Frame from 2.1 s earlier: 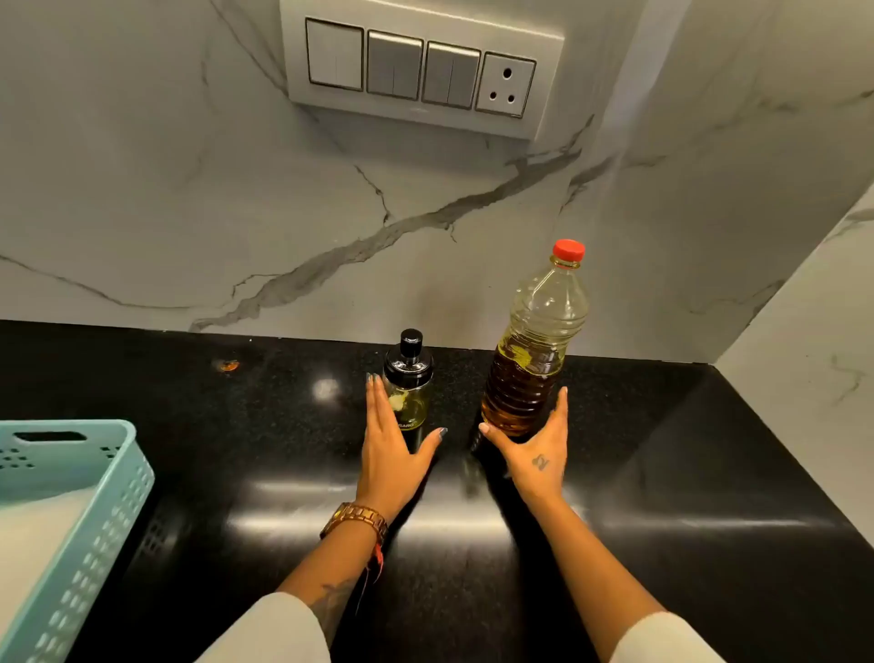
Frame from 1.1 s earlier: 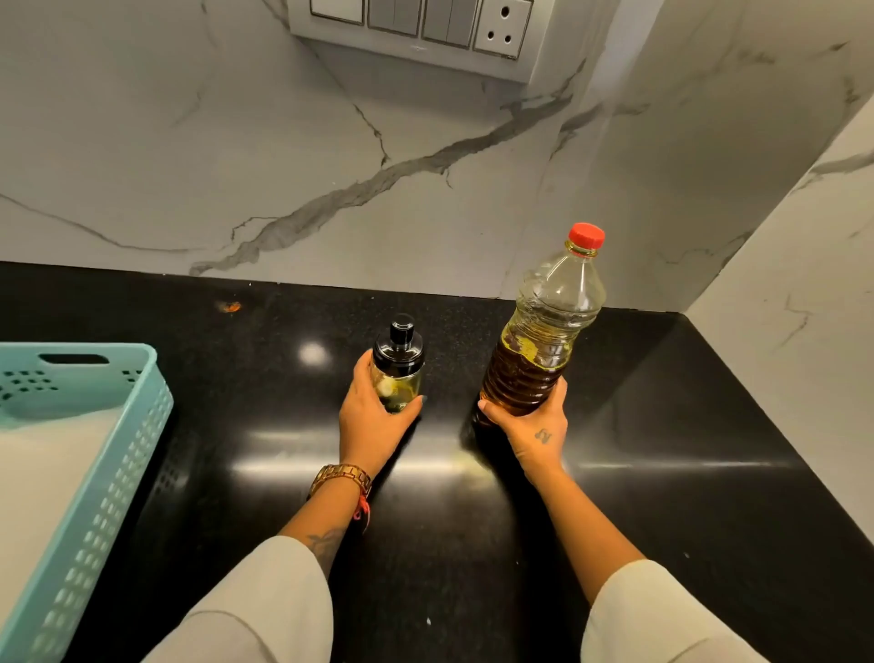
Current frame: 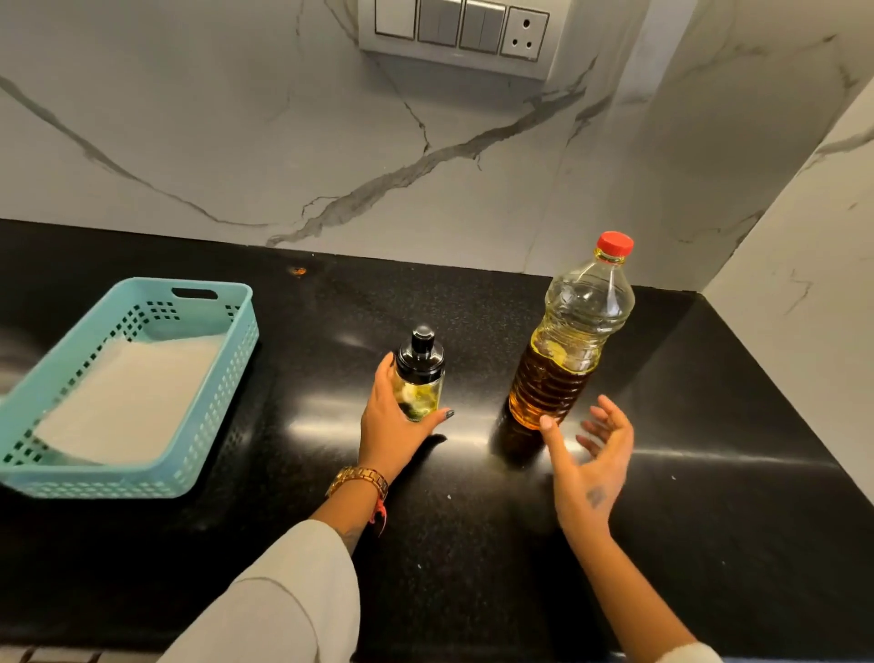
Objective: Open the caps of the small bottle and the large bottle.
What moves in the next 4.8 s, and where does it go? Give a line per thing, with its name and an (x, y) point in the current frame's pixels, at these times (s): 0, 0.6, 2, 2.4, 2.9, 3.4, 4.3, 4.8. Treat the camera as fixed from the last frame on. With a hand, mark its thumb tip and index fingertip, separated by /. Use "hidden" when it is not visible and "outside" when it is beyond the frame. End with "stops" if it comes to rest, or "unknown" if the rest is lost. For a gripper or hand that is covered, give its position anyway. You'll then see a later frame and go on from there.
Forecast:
black dispenser cap: (421, 355) (416, 353) (420, 344) (418, 347) (412, 346) (476, 374) (481, 383) (481, 383)
left hand: (452, 413)/(394, 352) (441, 407)/(410, 364) (442, 409)/(412, 373) (442, 407)/(413, 365) (439, 410)/(408, 371) (436, 410)/(398, 358) (452, 337)/(391, 286) (629, 304)/(588, 240)
right hand: (544, 422)/(599, 397) (390, 372)/(419, 324) (390, 361)/(420, 304) (392, 370)/(416, 309) (397, 369)/(408, 319) (459, 396)/(474, 360) (490, 304)/(496, 261) (594, 233)/(602, 231)

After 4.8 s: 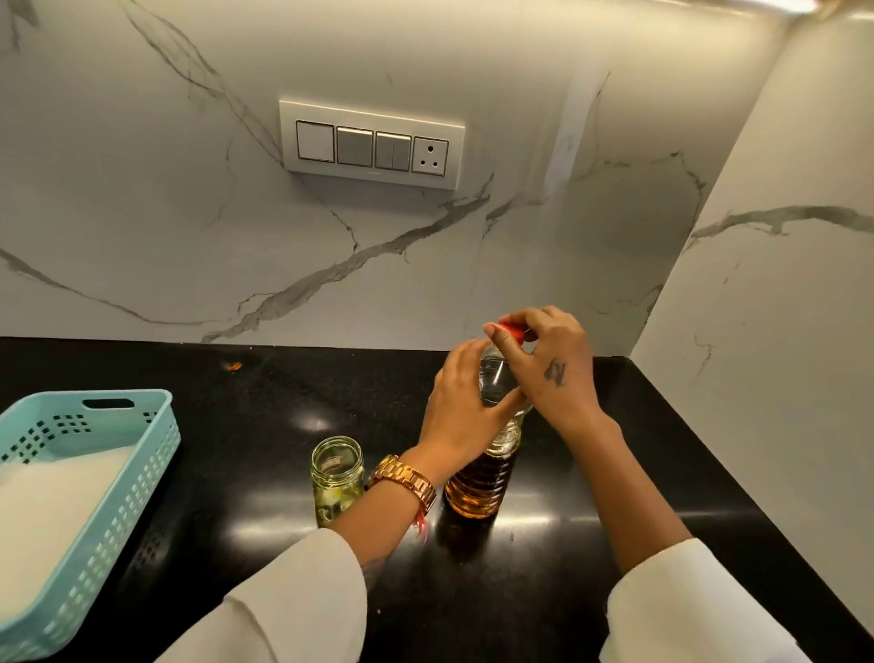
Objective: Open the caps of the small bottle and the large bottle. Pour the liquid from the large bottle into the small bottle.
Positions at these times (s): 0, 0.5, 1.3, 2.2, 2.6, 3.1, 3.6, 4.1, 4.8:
small glass bottle: (337, 483) (337, 483) (337, 483) (337, 483) (337, 483) (337, 483) (337, 483) (337, 473) (338, 419)
large plastic oil bottle: (494, 427) (492, 431) (495, 432) (495, 427) (495, 425) (494, 426) (489, 424) (473, 419) (460, 365)
red bottle cap: (512, 331) (510, 335) (511, 333) (522, 319) (556, 437) (529, 499) stops
left hand: (532, 388)/(492, 330) (530, 386)/(497, 340) (527, 387)/(495, 341) (528, 390)/(497, 343) (528, 390)/(491, 338) (506, 399)/(451, 341) (369, 453)/(301, 403) (372, 496)/(336, 473) (372, 452)/(342, 410)
right hand: (489, 326)/(500, 322) (493, 336)/(505, 320) (497, 331)/(500, 316) (509, 317)/(506, 299) (549, 439)/(547, 419) (520, 489)/(530, 451) (463, 428)/(512, 365) (448, 422)/(477, 379) (430, 395)/(432, 331)

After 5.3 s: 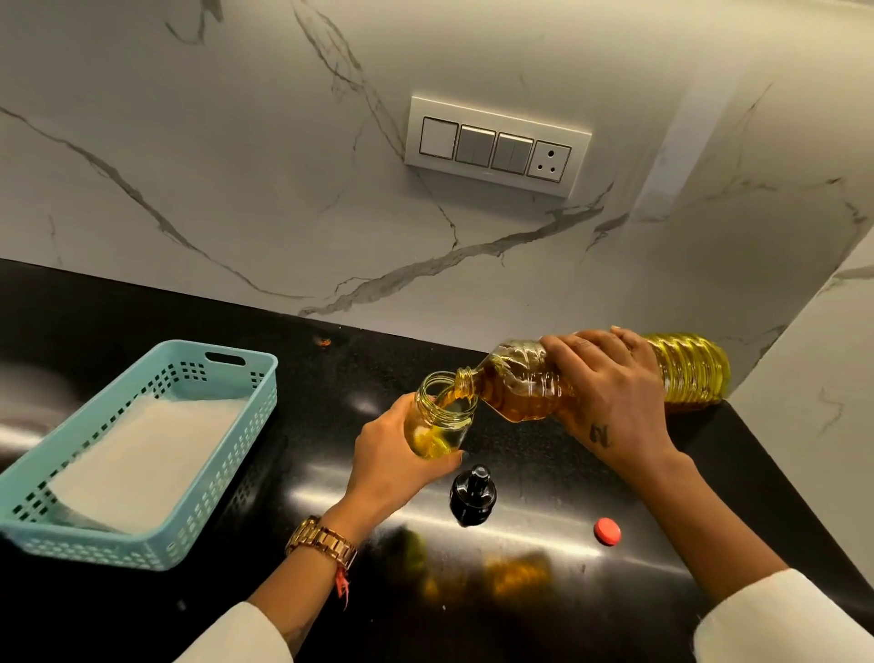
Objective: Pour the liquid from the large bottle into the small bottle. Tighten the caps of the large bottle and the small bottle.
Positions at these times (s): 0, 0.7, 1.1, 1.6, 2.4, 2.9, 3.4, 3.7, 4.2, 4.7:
small glass bottle: (440, 416) (444, 424) (444, 425) (449, 424) (450, 418) (445, 414) (441, 430) (432, 453) (435, 463) (457, 471)
large plastic oil bottle: (590, 376) (608, 380) (614, 380) (620, 377) (619, 370) (596, 393) (578, 426) (589, 442) (595, 442) (596, 447)
left hand: (468, 455)/(439, 407) (472, 463)/(444, 413) (477, 465)/(448, 413) (479, 465)/(449, 413) (479, 460)/(449, 411) (472, 455)/(448, 412) (462, 470)/(444, 424) (452, 494)/(433, 449) (456, 508)/(435, 456) (553, 467)/(507, 392)
right hand: (545, 401)/(550, 340) (557, 404)/(560, 343) (559, 404)/(563, 342) (563, 400)/(567, 338) (560, 393)/(562, 337) (548, 415)/(558, 353) (538, 429)/(574, 380) (549, 441)/(594, 402) (554, 447)/(600, 397) (602, 523)/(614, 484)

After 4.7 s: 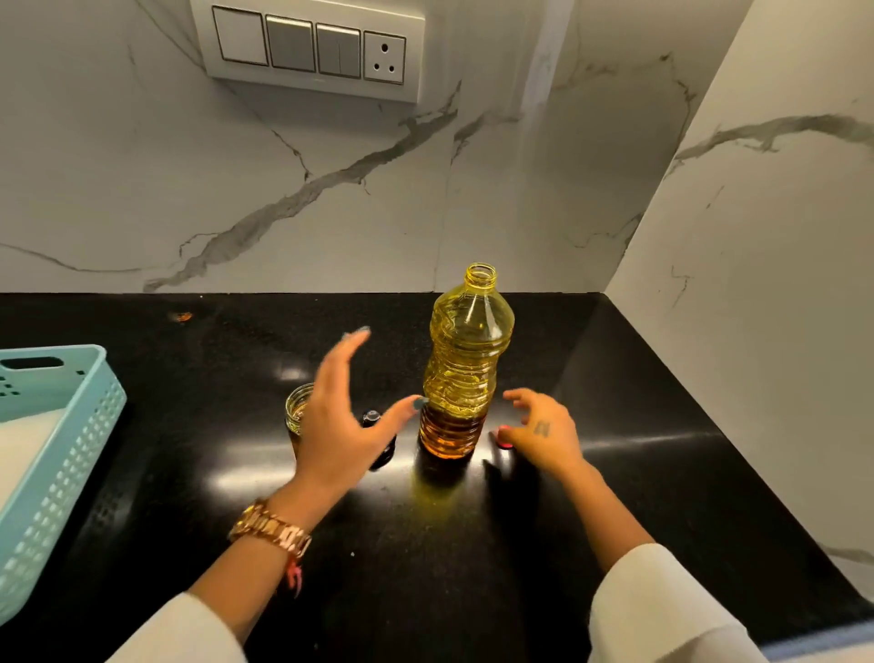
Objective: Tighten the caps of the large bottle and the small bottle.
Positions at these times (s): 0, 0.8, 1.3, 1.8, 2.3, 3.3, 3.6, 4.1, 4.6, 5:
large plastic oil bottle: (464, 365) (466, 365) (463, 364) (466, 364) (465, 364) (464, 365) (466, 364) (465, 359) (453, 312) (447, 306)
red bottle cap: (504, 437) (509, 260) (478, 267) (483, 270) (481, 271) (479, 272) (482, 269) (482, 266) (465, 226) (464, 224)
left hand: (422, 396)/(370, 329) (489, 383)/(455, 338) (489, 383)/(456, 339) (488, 386)/(453, 338) (489, 385)/(455, 339) (489, 388)/(456, 341) (490, 388)/(454, 335) (464, 392)/(441, 375) (441, 328)/(432, 331) (447, 364)/(412, 336)
right hand: (497, 432)/(505, 393) (507, 270)/(502, 241) (473, 275)/(453, 253) (480, 298)/(476, 249) (468, 262)/(466, 245) (464, 266)/(461, 251) (512, 249)/(487, 270) (473, 410)/(479, 383) (463, 355)/(469, 336) (470, 366)/(484, 354)

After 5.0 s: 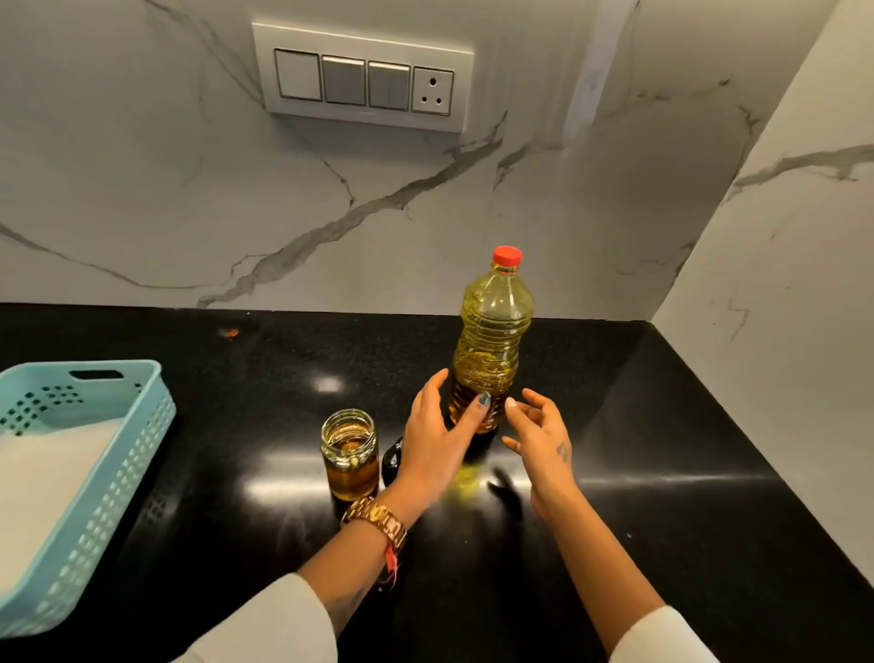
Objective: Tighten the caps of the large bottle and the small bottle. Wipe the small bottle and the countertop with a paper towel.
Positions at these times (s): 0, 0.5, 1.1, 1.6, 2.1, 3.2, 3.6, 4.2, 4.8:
black dispenser cap: (395, 459) (400, 464) (406, 413) (339, 427) (340, 433) (338, 431) (345, 438) stops
left hand: (484, 398)/(449, 365) (372, 453)/(315, 392) (378, 471)/(344, 420) (376, 474)/(345, 422) (375, 478)/(345, 428) (374, 485)/(345, 433) (355, 467)/(295, 401) outside (43, 494)/(36, 466)
right hand: (507, 399)/(521, 386) (387, 479)/(404, 420) (377, 434)/(408, 391) (343, 457)/(319, 413) (345, 453)/(313, 395) (330, 453)/(327, 413) (302, 407)/(317, 345) (50, 413)/(44, 388) (71, 461)/(85, 440)

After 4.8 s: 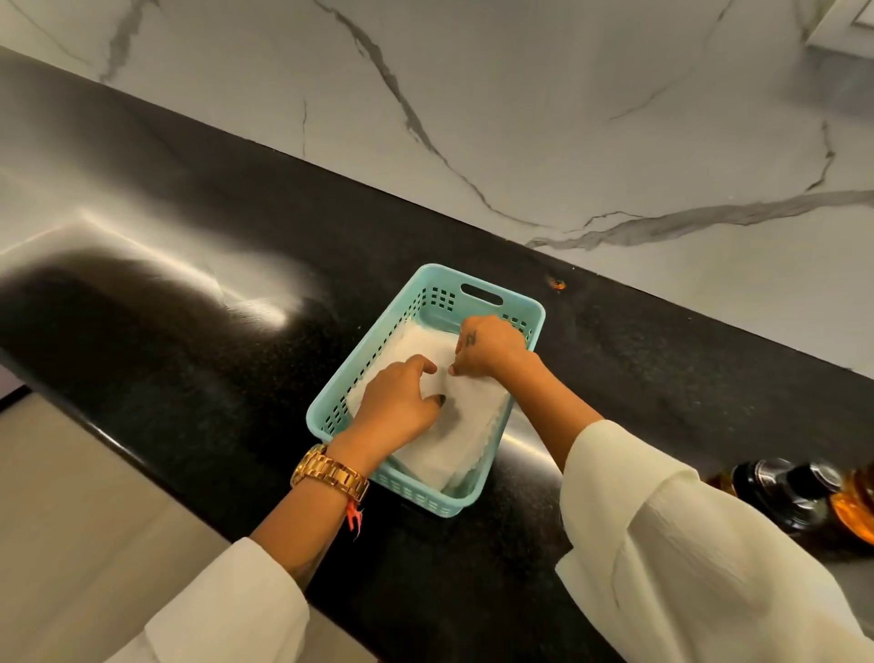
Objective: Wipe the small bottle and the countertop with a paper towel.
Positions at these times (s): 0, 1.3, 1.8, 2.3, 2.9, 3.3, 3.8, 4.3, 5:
white paper towel: (448, 403) (630, 354) outside outside outside outside outside outside outside
left hand: (443, 391)/(433, 360) (575, 337)/(579, 286) outside outside outside outside outside outside outside
right hand: (449, 365)/(458, 349) (652, 337)/(669, 305) outside outside outside outside outside outside outside

